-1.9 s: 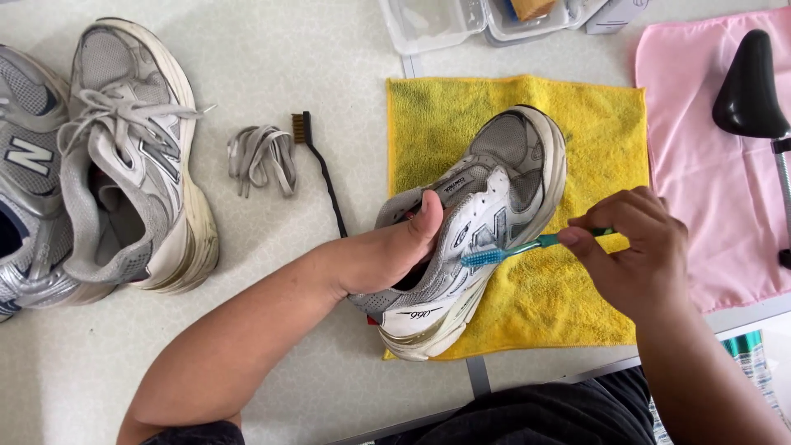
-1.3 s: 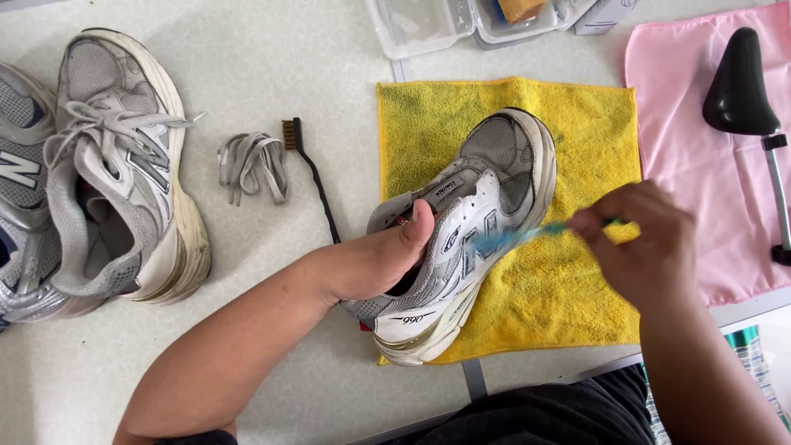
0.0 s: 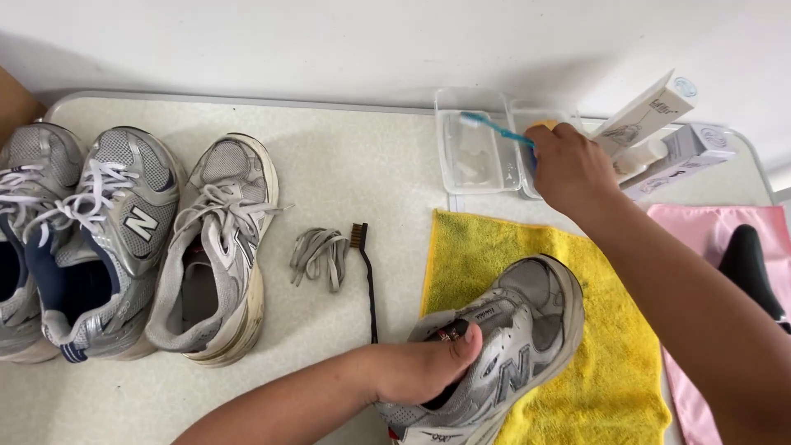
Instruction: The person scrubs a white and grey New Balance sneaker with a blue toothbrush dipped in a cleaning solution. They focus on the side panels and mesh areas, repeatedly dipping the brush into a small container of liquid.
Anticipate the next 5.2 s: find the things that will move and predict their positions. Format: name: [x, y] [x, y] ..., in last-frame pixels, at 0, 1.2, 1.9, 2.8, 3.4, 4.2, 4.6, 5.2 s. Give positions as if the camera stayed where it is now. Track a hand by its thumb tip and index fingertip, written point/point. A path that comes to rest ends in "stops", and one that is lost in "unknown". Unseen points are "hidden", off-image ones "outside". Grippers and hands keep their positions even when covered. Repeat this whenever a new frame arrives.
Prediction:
blue toothbrush: [519, 137] [554, 174] [611, 246] [626, 342] [583, 338] [591, 330] [578, 331] [601, 336]
left hand: [477, 329]/[442, 371] [474, 334]/[443, 370] [479, 337]/[444, 367] [497, 358]/[474, 380] [493, 366]/[442, 376] [513, 363]/[479, 332] [509, 368]/[480, 350] [518, 386]/[483, 378]
right hand: [542, 152]/[531, 142] [608, 186]/[577, 168] [653, 265]/[644, 249] [665, 350]/[662, 346] [617, 331]/[618, 333] [628, 317]/[637, 324] [613, 320]/[616, 324] [639, 337]/[640, 342]

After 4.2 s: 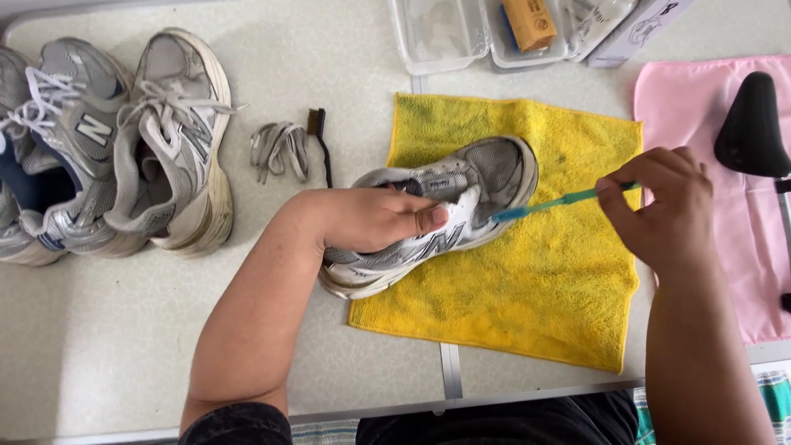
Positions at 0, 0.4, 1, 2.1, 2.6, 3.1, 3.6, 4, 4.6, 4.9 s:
unlaced white and grey New Balance sneaker: [433, 214] [433, 218] [438, 220] [437, 220] [427, 205] [425, 194] stops
blue toothbrush: [565, 199] [552, 203] [578, 207] [535, 249] [521, 228] [478, 232] [519, 202] [487, 225] [485, 228] [494, 210]
left hand: [447, 213]/[440, 207] [446, 220]/[442, 225] [459, 239]/[446, 251] [452, 224]/[444, 222] [415, 170]/[413, 189] [415, 157]/[412, 177] [427, 171]/[429, 179] [425, 170]/[430, 171] [428, 170]/[435, 178] [424, 168]/[432, 179]
right hand: [603, 180]/[613, 185] [587, 186]/[590, 189] [618, 202]/[618, 206] [566, 239]/[570, 239] [559, 218]/[562, 221] [511, 219]/[515, 223] [556, 195]/[554, 203] [529, 214]/[523, 220] [518, 210]/[518, 216] [530, 198]/[531, 206]

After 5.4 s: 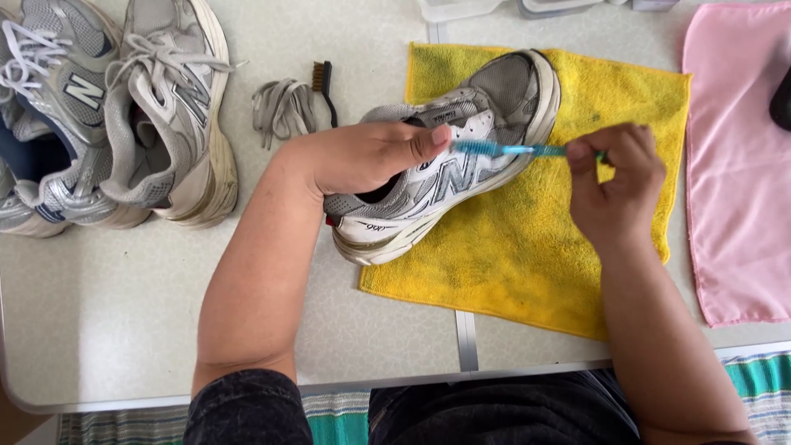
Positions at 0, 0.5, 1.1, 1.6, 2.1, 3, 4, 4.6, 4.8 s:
blue toothbrush: [531, 150] [498, 187] [523, 160] [527, 171] [574, 147] [528, 183] outside outside outside
right hand: [581, 140]/[576, 153] [536, 173]/[535, 183] [563, 154]/[559, 165] [566, 161]/[563, 173] [610, 158]/[600, 152] [564, 180]/[563, 172] outside outside outside

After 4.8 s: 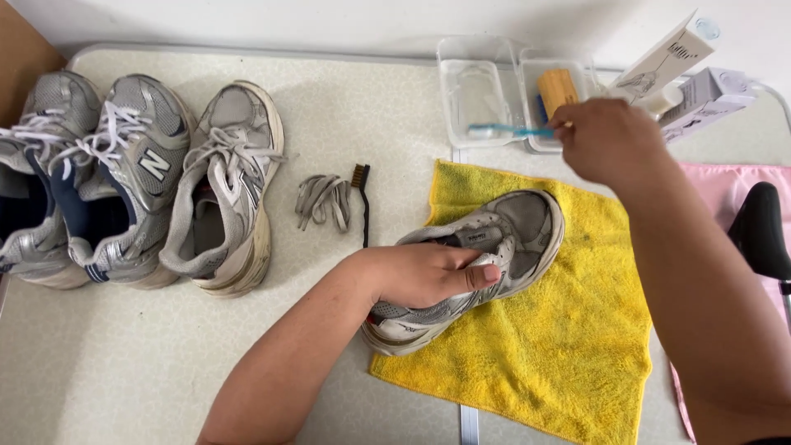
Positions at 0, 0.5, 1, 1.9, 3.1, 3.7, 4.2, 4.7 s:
unlaced white and grey New Balance sneaker: [463, 268] [466, 267] [465, 270] [460, 266] [475, 277] [478, 276] [475, 280] [465, 267]
blue toothbrush: [529, 131] [530, 121] [500, 83] [532, 290] [588, 260] [604, 267] [583, 295] [570, 286]
left hand: [500, 267]/[496, 268] [497, 265]/[499, 273] [501, 271]/[500, 285] [443, 227]/[459, 235] [491, 273]/[489, 268] [501, 280]/[486, 294] [494, 279]/[482, 288] [449, 237]/[467, 246]
right hand: [562, 127]/[553, 131] [568, 117]/[554, 119] [529, 88]/[516, 79] [550, 300]/[546, 300] [621, 265]/[623, 268] [645, 278]/[642, 280] [615, 307]/[614, 299] [603, 289]/[602, 288]

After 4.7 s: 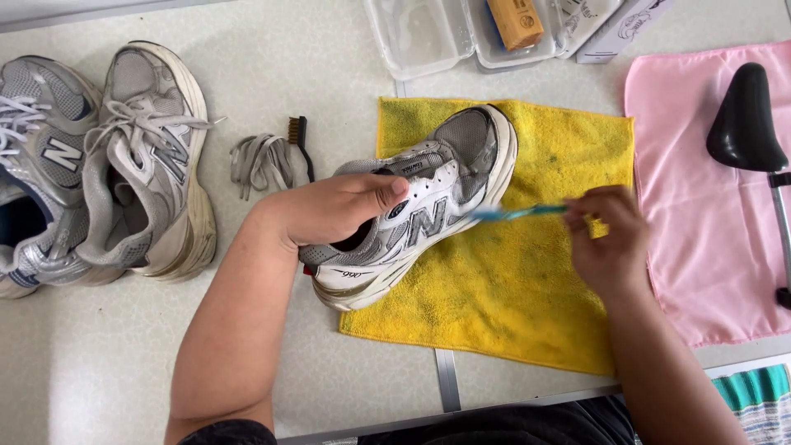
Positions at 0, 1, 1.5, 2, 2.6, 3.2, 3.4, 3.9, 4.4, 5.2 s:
blue toothbrush: [535, 211] [478, 231] [467, 224] [475, 215] [512, 179] [464, 223] [492, 200] [496, 208] [503, 206] [462, 239]
left hand: [386, 178]/[416, 185] [406, 181]/[419, 178] [403, 182]/[422, 197] [380, 165]/[422, 166] [370, 161]/[411, 154] [387, 168]/[427, 191] [397, 174]/[428, 242] [392, 179]/[428, 223] [389, 181]/[431, 208] [390, 177]/[430, 199]
right hand: [569, 208]/[568, 208] [514, 228]/[513, 223] [504, 223]/[504, 226] [504, 220]/[509, 225] [547, 182]/[544, 176] [475, 215]/[505, 207] [503, 186]/[530, 190] [494, 203]/[533, 199] [499, 197]/[536, 198] [458, 238]/[505, 225]

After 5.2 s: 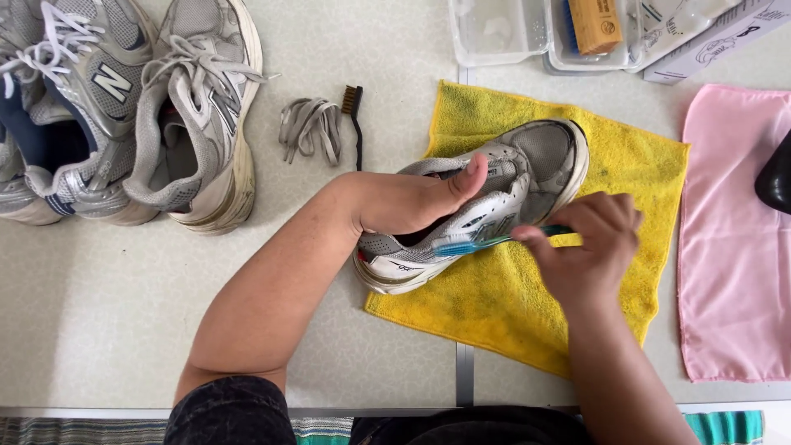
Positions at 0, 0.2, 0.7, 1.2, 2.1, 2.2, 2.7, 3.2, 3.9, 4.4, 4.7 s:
unlaced white and grey New Balance sneaker: [473, 205] [472, 206] [468, 204] [469, 207] [469, 203] [470, 203] [469, 203] [473, 203] [475, 198] [489, 195] [491, 195]
blue toothbrush: [508, 237] [512, 235] [503, 240] [489, 251] [499, 243] [536, 222] [505, 242] [510, 229] [560, 202] [554, 201] [615, 182]
left hand: [480, 159]/[486, 192] [482, 165]/[488, 187] [477, 160]/[498, 187] [483, 162]/[507, 205] [489, 189]/[471, 212] [489, 190]/[470, 219] [478, 188]/[472, 218] [482, 175]/[450, 230] [460, 174]/[465, 196] [493, 186]/[501, 199] [503, 174]/[481, 191]
right hand: [508, 235]/[552, 230] [513, 231]/[553, 226] [502, 234]/[544, 229] [486, 249]/[529, 243] [509, 224]/[542, 232] [550, 185]/[581, 213] [512, 212]/[551, 238] [533, 196]/[552, 235] [592, 179]/[604, 223] [591, 176]/[600, 222] [661, 163]/[611, 209]

